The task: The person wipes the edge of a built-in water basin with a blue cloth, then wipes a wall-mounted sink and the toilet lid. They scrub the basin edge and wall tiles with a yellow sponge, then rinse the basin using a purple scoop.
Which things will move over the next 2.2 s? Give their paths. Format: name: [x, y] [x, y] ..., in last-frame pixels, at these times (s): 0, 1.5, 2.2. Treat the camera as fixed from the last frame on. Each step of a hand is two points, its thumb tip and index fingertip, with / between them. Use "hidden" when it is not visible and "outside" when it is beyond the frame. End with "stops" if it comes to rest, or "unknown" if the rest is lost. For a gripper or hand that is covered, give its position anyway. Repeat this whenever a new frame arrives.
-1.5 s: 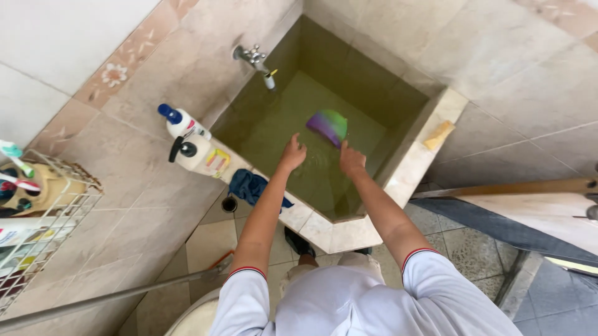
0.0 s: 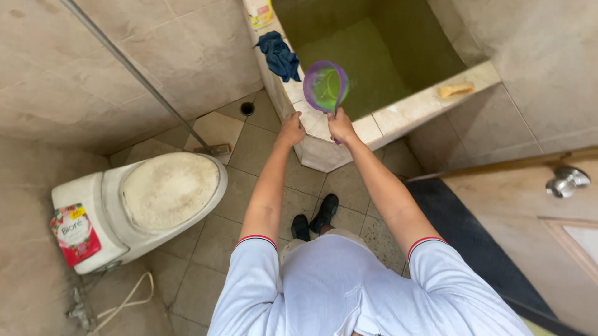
purple and green plastic scoop: [325, 87] [456, 87] [399, 51]
left hand: [302, 125]/[301, 112] [401, 104]/[406, 95] [374, 66]/[377, 50]
right hand: [329, 113]/[331, 115] [444, 117]/[447, 120] [395, 68]/[393, 69]

